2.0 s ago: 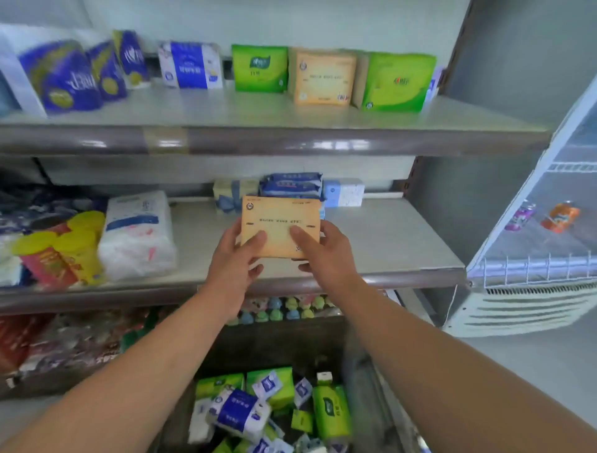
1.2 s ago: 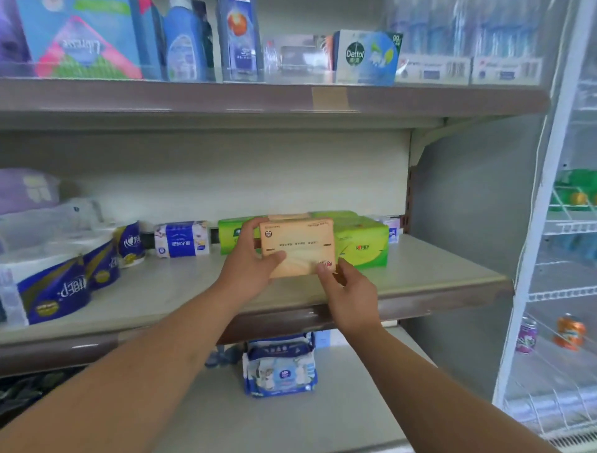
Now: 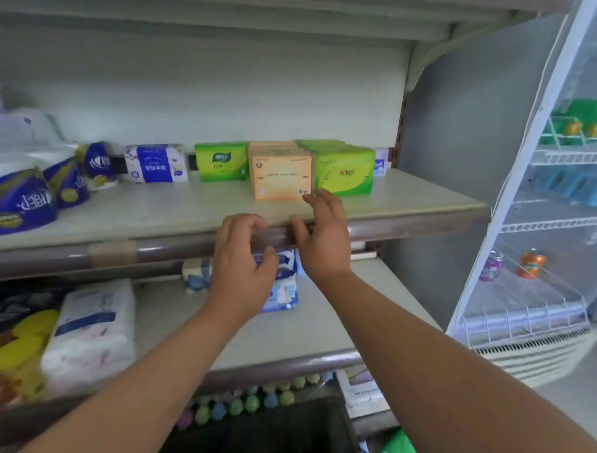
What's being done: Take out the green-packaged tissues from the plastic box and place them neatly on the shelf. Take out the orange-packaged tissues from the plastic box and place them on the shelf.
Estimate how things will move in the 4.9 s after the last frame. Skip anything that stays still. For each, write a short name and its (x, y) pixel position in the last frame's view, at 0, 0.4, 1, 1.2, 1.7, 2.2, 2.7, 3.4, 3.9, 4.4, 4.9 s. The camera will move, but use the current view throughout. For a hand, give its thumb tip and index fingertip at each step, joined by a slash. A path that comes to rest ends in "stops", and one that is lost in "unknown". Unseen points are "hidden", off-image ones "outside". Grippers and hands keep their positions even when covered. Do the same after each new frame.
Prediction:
green tissue pack with dark leaf logo: outside outside outside outside outside (264, 354) (243, 220) (228, 183) (225, 175) (226, 172) (236, 172)
left hand: (266, 249)/(265, 225) outside outside outside outside (251, 353)/(232, 321) (205, 220)/(197, 204) (208, 175)/(197, 172) (206, 170)/(198, 170) (214, 174)/(191, 172) (218, 177)/(216, 163)
right hand: (296, 217)/(304, 197) outside outside outside outside (285, 324)/(291, 358) (268, 188)/(273, 219) (236, 216)/(244, 228) (236, 215)/(245, 225) (236, 216)/(246, 225) (231, 211)/(243, 221)

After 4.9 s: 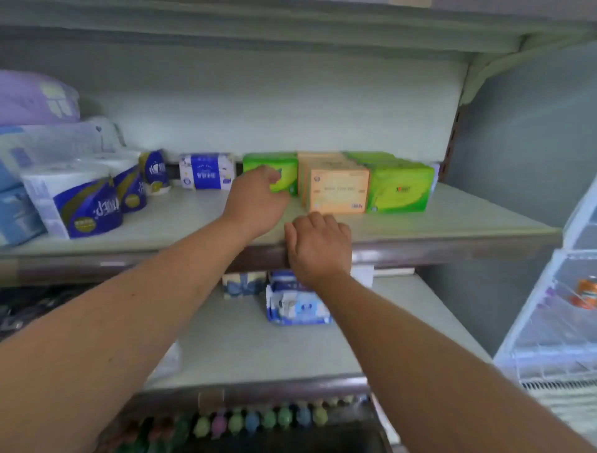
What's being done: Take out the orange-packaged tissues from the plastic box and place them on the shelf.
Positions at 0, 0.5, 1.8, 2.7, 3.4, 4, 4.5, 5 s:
white tissue pack with blue band: outside outside (236, 449) (196, 178) (209, 177) (205, 173) stops
left hand: (281, 189)/(277, 174) outside outside (174, 180)/(161, 150) (185, 180)/(178, 156) (205, 180)/(211, 161) outside outside
right hand: (292, 224)/(300, 233) outside (244, 451)/(263, 423) (226, 205)/(241, 204) (234, 213)/(244, 217) (235, 210)/(244, 213) outside outside

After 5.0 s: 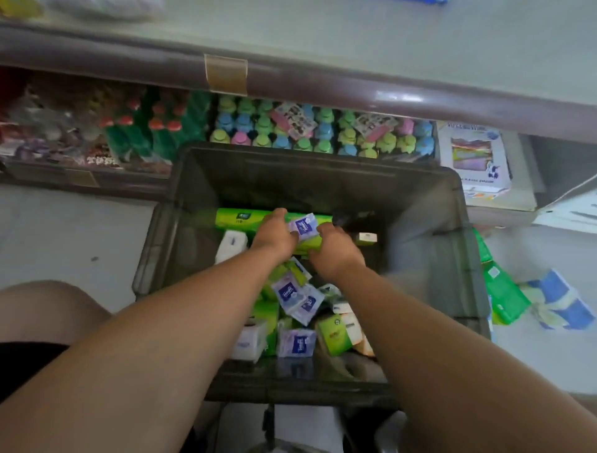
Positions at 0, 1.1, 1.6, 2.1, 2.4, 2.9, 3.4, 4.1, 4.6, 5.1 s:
large green tissue pack with red logo: (306, 234) (294, 165) hidden hidden hidden hidden hidden hidden hidden hidden
small lilac pocket tissue packet: (303, 226) (307, 123) hidden hidden hidden hidden hidden hidden hidden hidden
left hand: (294, 228)/(281, 210) (287, 112)/(247, 130) unknown
right hand: (314, 249)/(320, 230) (303, 139)/(341, 126) unknown

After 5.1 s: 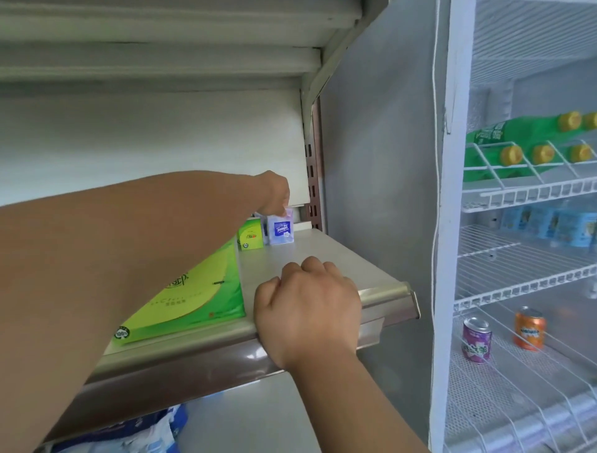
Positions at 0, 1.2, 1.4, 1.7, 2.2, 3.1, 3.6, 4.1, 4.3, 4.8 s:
left hand: (288, 212)/(282, 205) outside outside outside outside unknown
right hand: (280, 279)/(285, 302) outside outside unknown

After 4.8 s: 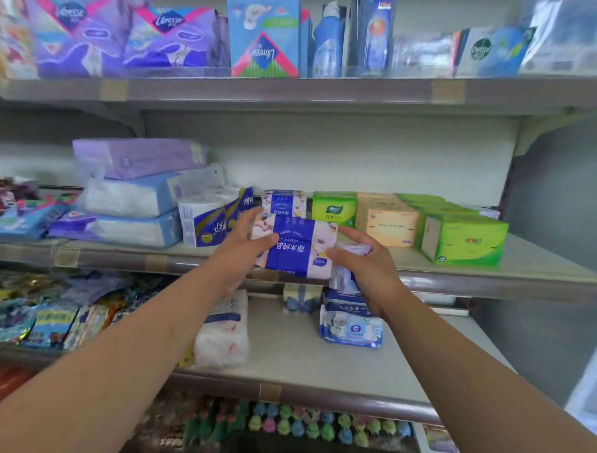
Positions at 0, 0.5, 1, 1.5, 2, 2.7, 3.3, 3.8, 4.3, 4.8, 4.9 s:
bunch of lilac pocket tissue packets: (347, 268) (356, 275) (353, 237) (330, 229) (326, 230) (343, 225) (424, 229) (535, 229) (531, 213) (497, 227) (493, 227)
white tissue pack with blue band: (294, 247) (305, 254) (297, 221) (282, 213) (288, 215) (288, 214) (288, 214) (288, 214) hidden hidden hidden
left hand: (277, 233)/(270, 213) (290, 241)/(283, 222) (279, 216)/(272, 197) (268, 207)/(267, 195) (279, 221)/(270, 197) (344, 224)/(349, 218) (420, 228)/(419, 221) (534, 218)/(524, 185) (528, 206)/(520, 207) (498, 220)/(485, 219) (493, 221)/(478, 217)
right hand: (325, 253)/(334, 231) (335, 259)/(347, 251) (332, 224)/(345, 222) (316, 226)/(328, 220) (313, 226)/(327, 220) (361, 207)/(353, 210) (439, 227)/(431, 221) (548, 231)/(544, 223) (550, 234)/(542, 238) (535, 243)/(536, 256) (534, 243)/(535, 255)

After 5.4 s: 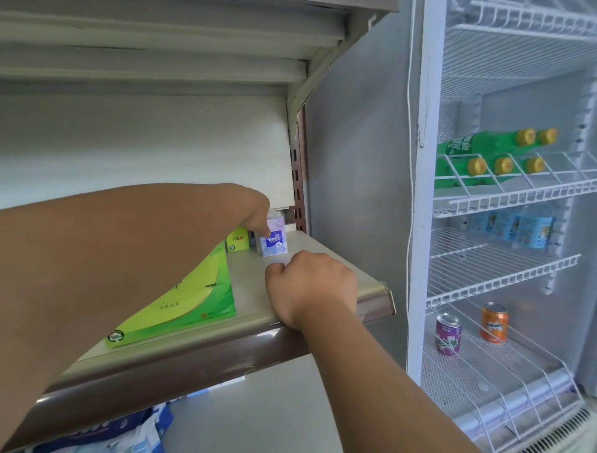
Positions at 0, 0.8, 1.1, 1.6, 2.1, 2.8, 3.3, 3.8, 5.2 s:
left hand: (270, 234)/(248, 224) outside outside outside outside outside outside outside outside
right hand: (283, 255)/(292, 277) outside outside outside outside outside outside outside outside

